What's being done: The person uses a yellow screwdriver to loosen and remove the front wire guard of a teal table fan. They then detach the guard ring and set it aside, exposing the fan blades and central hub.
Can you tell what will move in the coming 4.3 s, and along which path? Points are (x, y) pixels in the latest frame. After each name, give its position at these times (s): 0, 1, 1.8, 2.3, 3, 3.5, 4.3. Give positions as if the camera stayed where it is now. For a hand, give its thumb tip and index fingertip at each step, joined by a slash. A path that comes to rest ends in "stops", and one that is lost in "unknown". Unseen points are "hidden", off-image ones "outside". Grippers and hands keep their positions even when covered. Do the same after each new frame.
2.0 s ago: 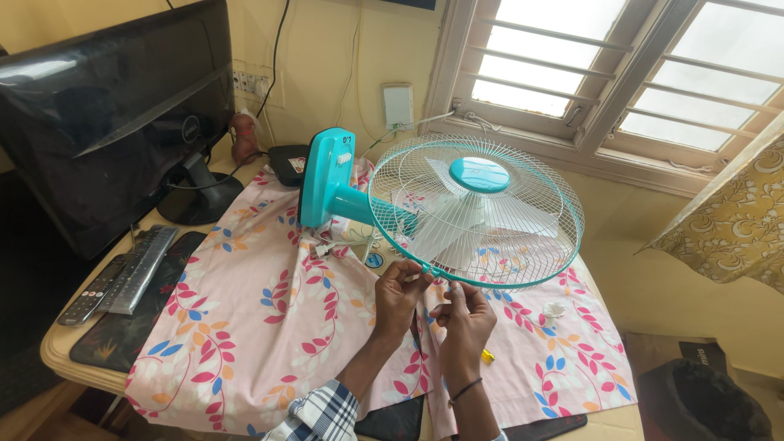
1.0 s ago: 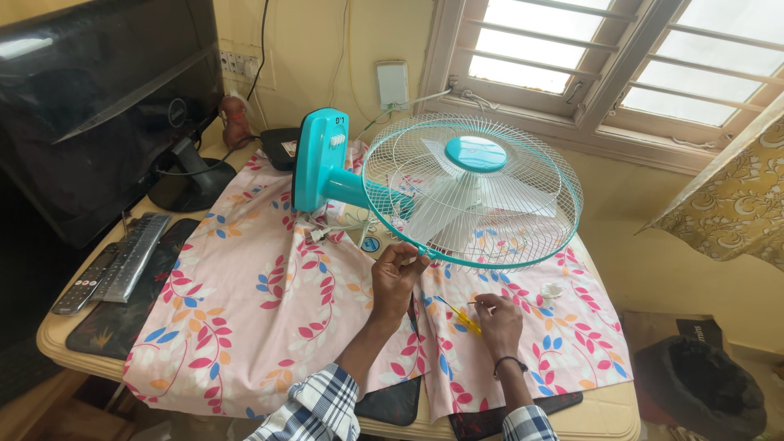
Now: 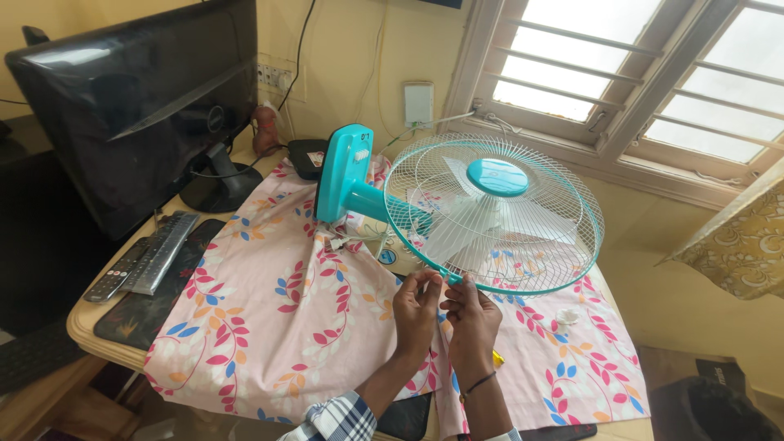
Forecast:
teal plastic guard ring: (494, 214) (495, 217) (485, 239) (480, 253) stops
yellow screwdriver: (495, 356) (495, 356) (495, 356) (495, 356) (495, 356) (490, 329) (486, 317)
left hand: (438, 282)/(439, 277) (421, 270)/(421, 270) (399, 274)/(402, 278) (402, 289)/(412, 293) (409, 297)/(418, 287) (405, 285)/(415, 281) (415, 287)/(418, 284)
right hand: (468, 278)/(454, 285) (455, 280)/(447, 285) (474, 305)/(466, 309) (481, 321)/(474, 331) (473, 355)/(475, 355) (498, 358)/(506, 353) (499, 335)/(496, 331)

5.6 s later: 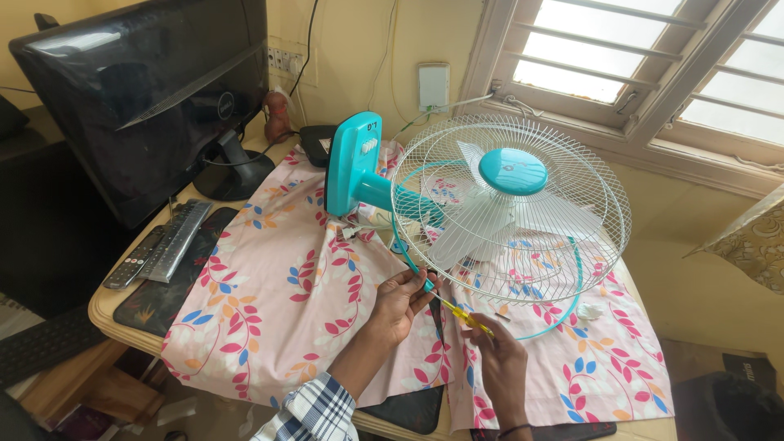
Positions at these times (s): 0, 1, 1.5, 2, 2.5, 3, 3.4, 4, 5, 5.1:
teal plastic guard ring: (488, 251) (489, 257) (491, 258) (489, 259) (490, 260) (491, 261) (491, 260) (481, 257) (521, 209) (524, 181)
yellow screwdriver: (463, 316) (459, 314) (527, 327) stops
left hand: (420, 273)/(425, 272) (417, 273)/(423, 270) (418, 277)/(426, 276) (427, 283)/(440, 285) (431, 282)/(444, 289) (422, 284)/(431, 283) (420, 283)/(420, 277) (382, 254)/(384, 247) (376, 249)/(379, 238) (367, 261)/(369, 252)
right hand: (478, 330)/(475, 316) (474, 330)/(474, 316) (535, 336)/(542, 329) (489, 319)/(493, 312) (433, 315)/(434, 305) (502, 307)/(504, 303) (499, 309)/(503, 306) (544, 331)/(578, 331) (584, 334)/(609, 319) (565, 330)/(591, 314)

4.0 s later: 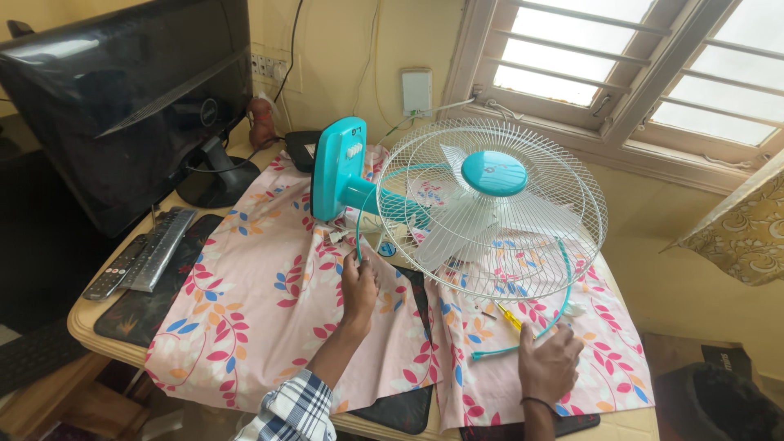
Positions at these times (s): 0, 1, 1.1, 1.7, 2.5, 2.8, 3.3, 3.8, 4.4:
teal plastic guard ring: (463, 257) (499, 209) (501, 182) (285, 171) (286, 200) (275, 207) (264, 211) (254, 211) (250, 197)
left hand: (366, 257)/(368, 250) (360, 252)/(362, 241) (351, 264)/(352, 255) (266, 300)/(256, 287) (249, 314)/(230, 290) (253, 317)/(237, 291) (263, 295)/(227, 279) (253, 292)/(247, 297) (298, 290)/(280, 278)
right hand: (525, 327)/(558, 325) (562, 328)/(585, 312) (545, 325)/(568, 308) (381, 285)/(392, 257) (301, 264)/(306, 235) (291, 275)/(294, 249) (292, 288)/(297, 275) (326, 304)/(325, 286) (412, 311)/(413, 294)

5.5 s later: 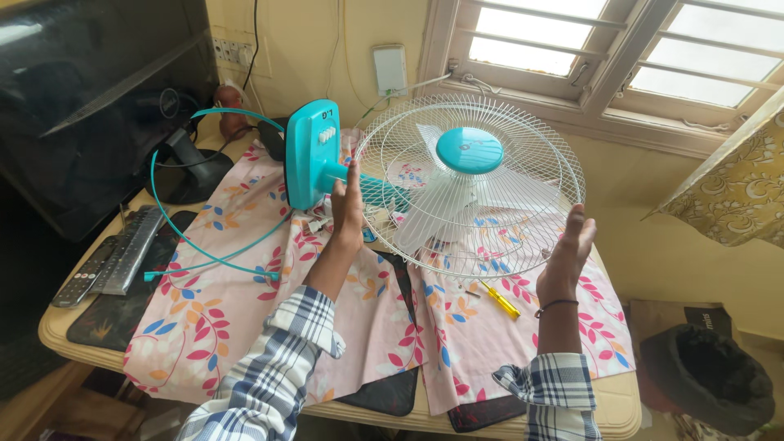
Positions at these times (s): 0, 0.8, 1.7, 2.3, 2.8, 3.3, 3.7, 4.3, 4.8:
white wire guard with teal cap: (469, 172) (465, 181) (469, 175) (471, 156) (471, 160) (469, 190) (448, 199) (435, 181) (398, 185)
teal table fan: (390, 196) (385, 197) (393, 191) (395, 175) (399, 174) (397, 183) (393, 189) stops
left hand: (353, 162)/(360, 177) (374, 187)/(344, 174) (386, 172)/(359, 166) (391, 163)/(378, 155) (394, 166)/(377, 155) (382, 198)/(363, 184) (352, 209)/(339, 195) (368, 212)/(334, 188) (354, 197)/(373, 176)
right hand: (581, 208)/(590, 214) (539, 240)/(584, 231) (558, 218)/(549, 212) (553, 196)/(544, 180) (551, 206)/(552, 195) (551, 251)/(561, 240) (545, 257)/(555, 241) (525, 251)/(552, 231) (476, 305)/(513, 282)

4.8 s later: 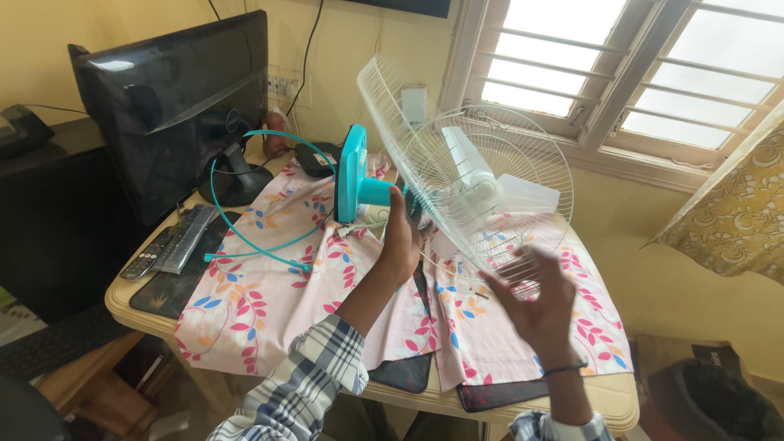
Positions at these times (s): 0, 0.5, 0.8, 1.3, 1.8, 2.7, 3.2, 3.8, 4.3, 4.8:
white wire guard with teal cap: (431, 178) (441, 236) (428, 252) (414, 269) (415, 267) (416, 285) stops
yellow screwdriver: (505, 303) (505, 303) (505, 303) (505, 303) (499, 299) (527, 302) (532, 268) (454, 242) stops
left hand: (391, 194)/(405, 182) (361, 214)/(402, 211) (300, 218)/(341, 218) (320, 234)/(332, 229) (319, 242)/(310, 229) (424, 319)/(402, 255) (424, 320)/(401, 256) (421, 321)/(396, 252) (419, 314)/(398, 247) (414, 322)/(392, 247)
right hand: (489, 274)/(519, 252) (437, 341)/(434, 334) (424, 361)/(413, 348) (514, 314)/(519, 308) (503, 310)/(508, 303) (525, 301)/(534, 299) (533, 274)/(541, 268) (457, 240)/(463, 231) (462, 247)/(470, 240) (460, 244)/(471, 228)

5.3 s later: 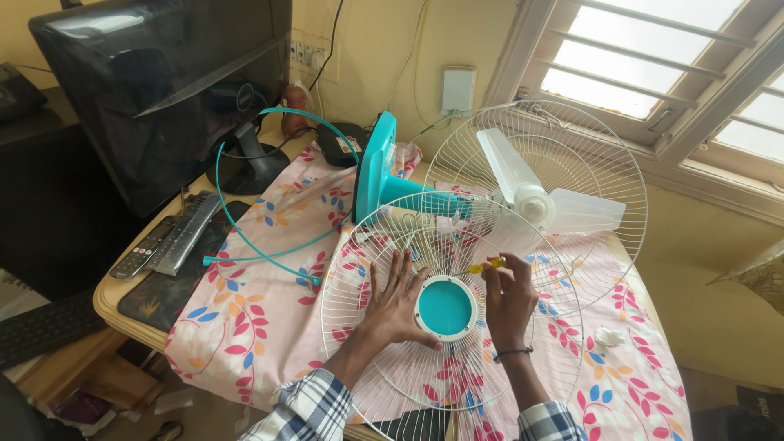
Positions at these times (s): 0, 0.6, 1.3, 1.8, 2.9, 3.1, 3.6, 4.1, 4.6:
yellow screwdriver: (483, 266) (476, 272) (469, 270) (459, 275) (472, 276) (466, 277) (472, 277) (467, 280) (462, 278)
right hand: (487, 264)/(501, 254) (478, 271)/(496, 265) (463, 273)/(476, 257) (459, 274)/(456, 260) (468, 275)/(475, 260) (469, 278)/(467, 263) (477, 276)/(475, 266) (461, 285)/(472, 260) (461, 283)/(460, 260)

